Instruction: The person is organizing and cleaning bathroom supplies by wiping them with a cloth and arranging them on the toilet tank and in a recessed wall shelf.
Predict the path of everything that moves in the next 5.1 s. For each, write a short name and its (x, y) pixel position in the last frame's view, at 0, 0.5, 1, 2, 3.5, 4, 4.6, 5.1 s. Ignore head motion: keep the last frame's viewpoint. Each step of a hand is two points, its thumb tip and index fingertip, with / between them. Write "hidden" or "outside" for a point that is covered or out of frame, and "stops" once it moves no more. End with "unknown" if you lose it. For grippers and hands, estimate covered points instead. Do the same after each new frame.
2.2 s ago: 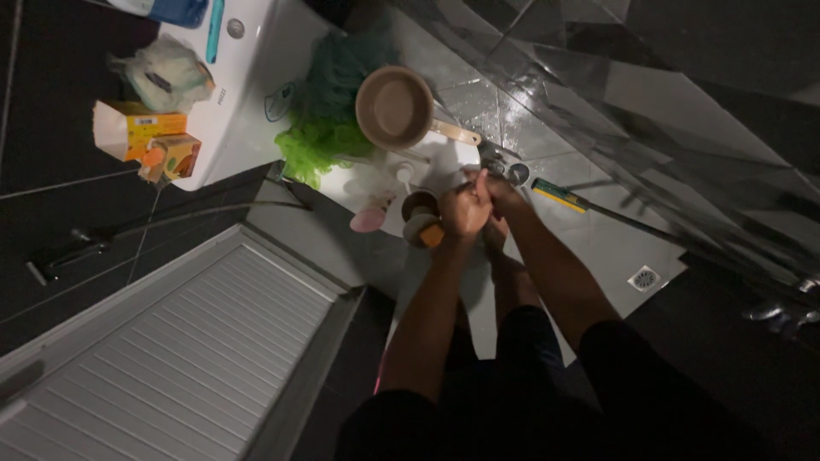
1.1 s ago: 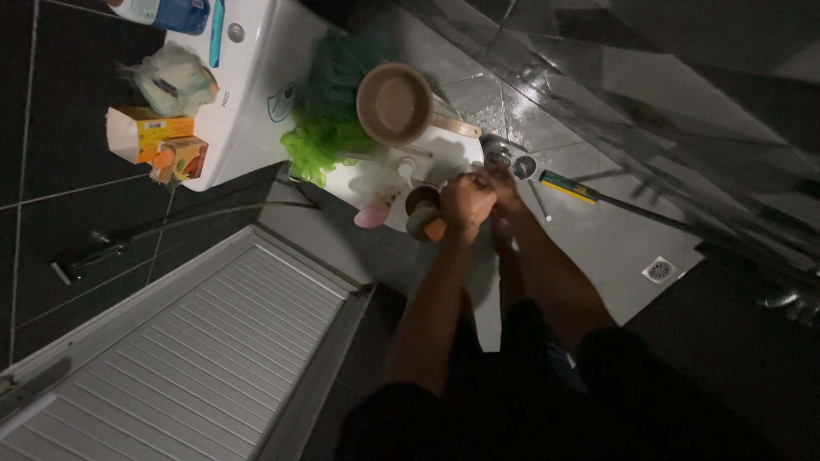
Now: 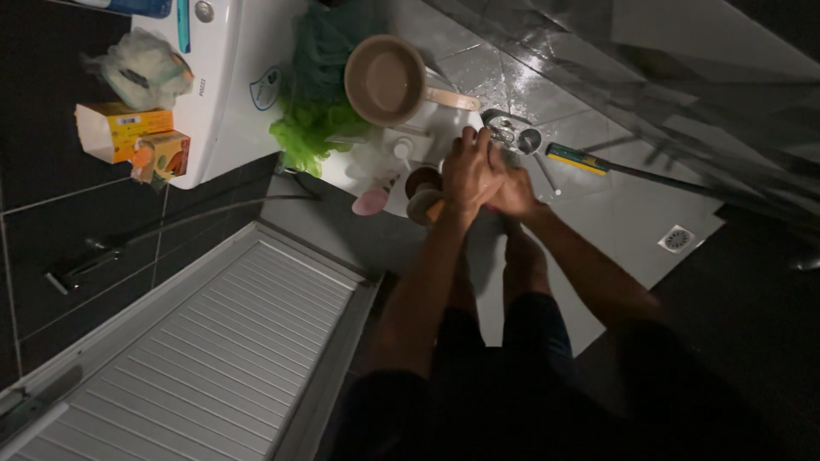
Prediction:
white bottle with brown pump: hidden hidden hidden hidden (526, 184) outside outside outside
pink cloth: hidden (546, 176) hidden hidden (526, 222) outside outside outside
left hand: (498, 147)/(488, 141) (510, 167)/(502, 133) (499, 146)/(488, 155) (502, 147)/(494, 135) (497, 211)/(497, 191) (682, 437)/(737, 435) outside outside
right hand: (474, 188)/(489, 149) (494, 197)/(501, 182) (475, 183)/(492, 161) (481, 166)/(490, 143) (512, 200)/(544, 162) outside outside outside

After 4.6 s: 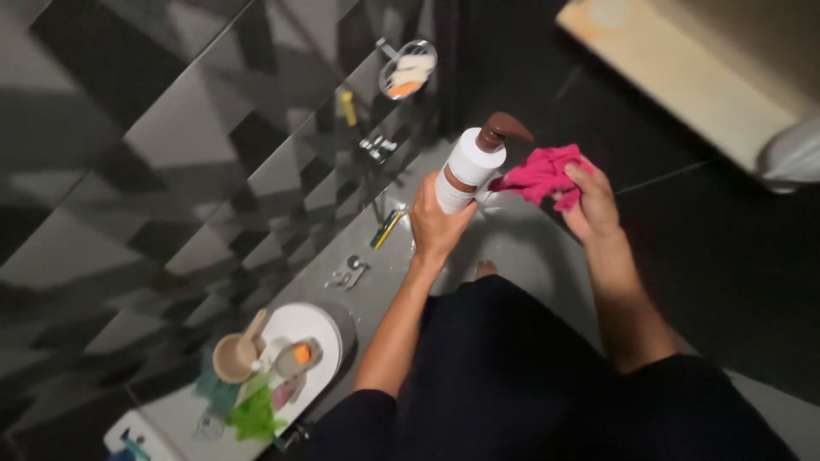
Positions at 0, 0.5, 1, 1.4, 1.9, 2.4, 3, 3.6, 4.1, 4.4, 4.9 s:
white bottle with brown pump: (470, 168) (533, 117) (499, 111) (496, 124) (469, 94) (477, 108) (529, 97) (500, 86) (602, 36) (664, 2) outside
pink cloth: (545, 175) (603, 86) (572, 104) (540, 56) (492, 107) (529, 137) (559, 140) (515, 192) (590, 192) (635, 180) (630, 178)
left hand: (469, 205)/(441, 173) (523, 145)/(502, 119) (518, 143)/(484, 112) (517, 185)/(506, 155) (461, 111)/(489, 102) (493, 119)/(509, 109) (561, 139)/(546, 106) (525, 116)/(494, 84) (605, 82)/(600, 18) (658, 45)/outside (680, 26)/outside
right hand: (560, 167)/(558, 145) (568, 114)/(581, 87) (560, 109)/(560, 97) (590, 46)/(552, 35) (482, 152)/(471, 129) (528, 148)/(521, 134) (571, 138)/(545, 131) (554, 156)/(535, 165) (613, 170)/(601, 170) (659, 162)/(645, 164) (650, 159)/(638, 163)

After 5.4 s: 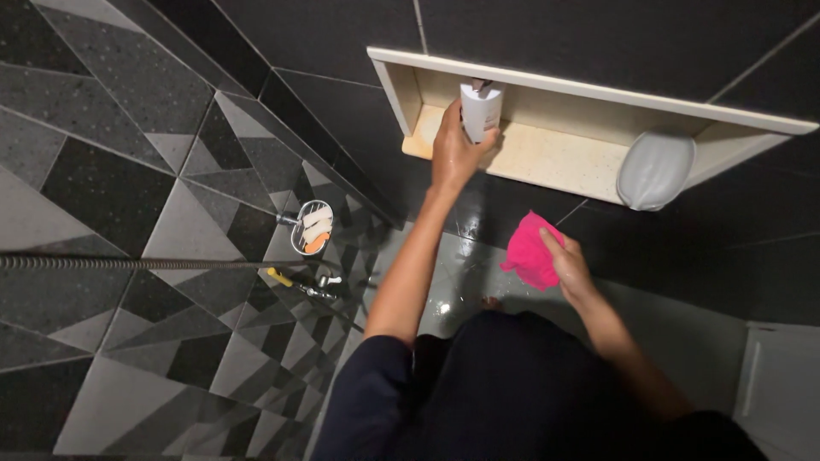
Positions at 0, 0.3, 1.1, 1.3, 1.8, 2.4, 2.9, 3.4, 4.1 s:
white bottle with brown pump: (480, 113) (481, 110) (441, 100) (438, 100) (427, 102) stops
pink cloth: (533, 251) (531, 252) (536, 253) (534, 251) (541, 251) (521, 239) (388, 296) (350, 417) outside
left hand: (500, 134)/(464, 98) (499, 131)/(464, 97) (463, 122)/(426, 100) (457, 121)/(424, 104) (448, 120)/(416, 114) (443, 172)/(421, 171) (373, 313)/(383, 307) (335, 429)/(329, 418) outside
right hand: (537, 228)/(532, 235) (536, 229)/(532, 238) (543, 228)/(539, 233) (540, 225)/(537, 234) (547, 227)/(544, 232) (516, 222)/(515, 225) (399, 303)/(395, 300) (336, 406)/(338, 405) outside

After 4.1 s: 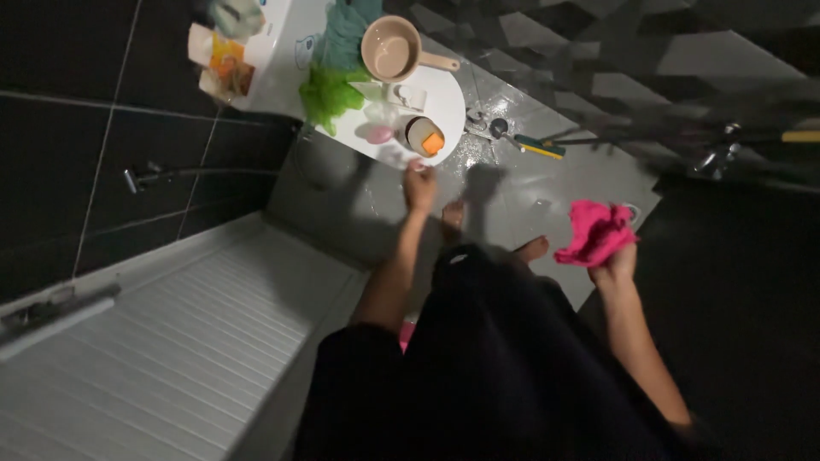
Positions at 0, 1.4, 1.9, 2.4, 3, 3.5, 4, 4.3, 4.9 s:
pink cloth: (597, 233) (595, 248) (591, 247) (599, 260) (660, 335) (681, 378) (754, 329) (731, 280) (645, 249)
orange soap piece: (433, 142) (433, 142) (435, 137) (438, 136) (723, 198) outside outside stops
left hand: (438, 170)/(432, 165) (437, 149)/(425, 128) (430, 143)/(422, 128) (435, 136)/(431, 128) (717, 205)/(731, 190) outside (767, 255)/(771, 236) (562, 231)/(543, 217) (424, 165)/(413, 143)
right hand: (633, 207)/(606, 205) (632, 227)/(611, 235) (625, 228)/(604, 241) (632, 242)/(611, 254) (690, 339)/(675, 331) (708, 389)/(700, 377) (788, 336)/(772, 325) (768, 269)/(749, 263) (675, 235)/(654, 229)

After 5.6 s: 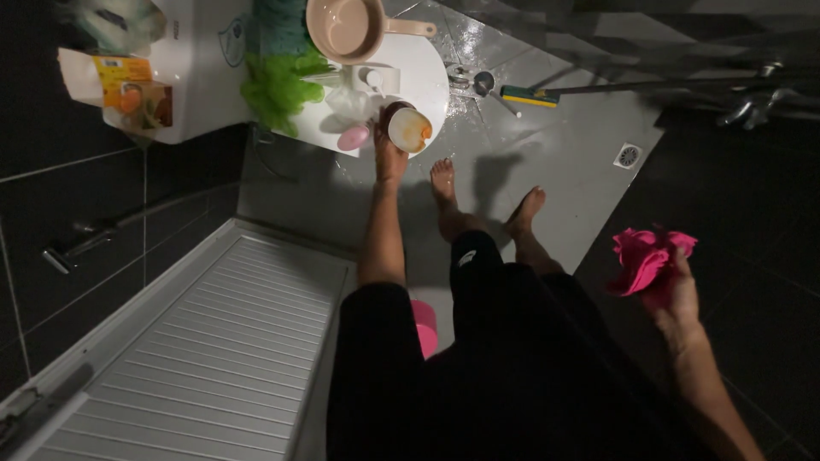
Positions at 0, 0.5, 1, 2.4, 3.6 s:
pink cloth: (648, 260) (636, 255) (606, 235) (754, 293) outside
grey leaf-shaped soap dish: (409, 129) (408, 132) (418, 139) (616, 164) (664, 114)
left hand: (413, 135)/(392, 109) (410, 148)/(407, 132) (421, 150)/(415, 140) (626, 183)/(598, 153) (664, 115)/(660, 93)
right hand: (679, 243)/(652, 232) (666, 242)/(641, 226) (629, 223)/(606, 217) (817, 289)/(774, 271) (798, 143)/(802, 108)

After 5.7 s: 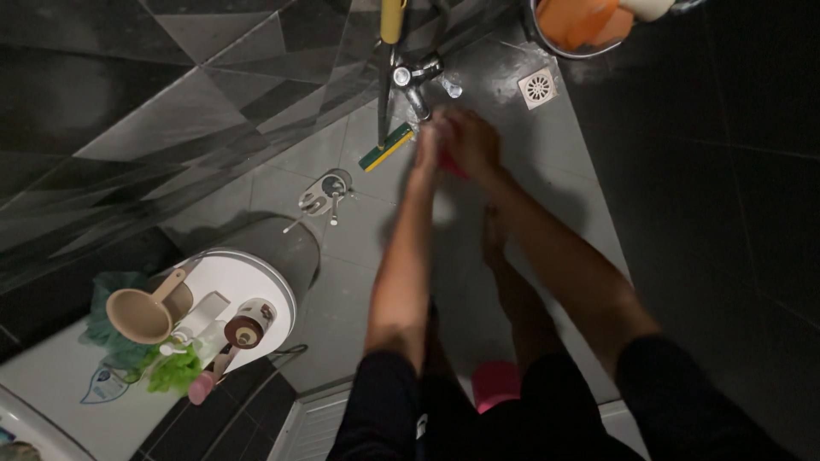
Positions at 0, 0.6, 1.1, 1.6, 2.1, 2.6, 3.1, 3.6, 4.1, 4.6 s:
pink cloth: (450, 156) (437, 134) (510, 221) (715, 309) outside outside (565, 340) (465, 434) outside outside
grey leaf-shaped soap dish: hidden (410, 138) (400, 213) (503, 343) (693, 412) outside outside (385, 345) outside outside
chrome faucet handle: (427, 68) (417, 84) (444, 86) (444, 86) hidden hidden hidden hidden hidden hidden
left hand: (416, 131)/(430, 122) (430, 141)/(402, 130) (362, 183)/(404, 183) (494, 354)/(541, 232) outside/(716, 294) unknown
right hand: (439, 123)/(446, 118) (427, 102)/(426, 94) (500, 182)/(502, 174) (739, 271)/(728, 225) outside outside (602, 388)/(629, 286) (478, 424)/(514, 346) outside outside

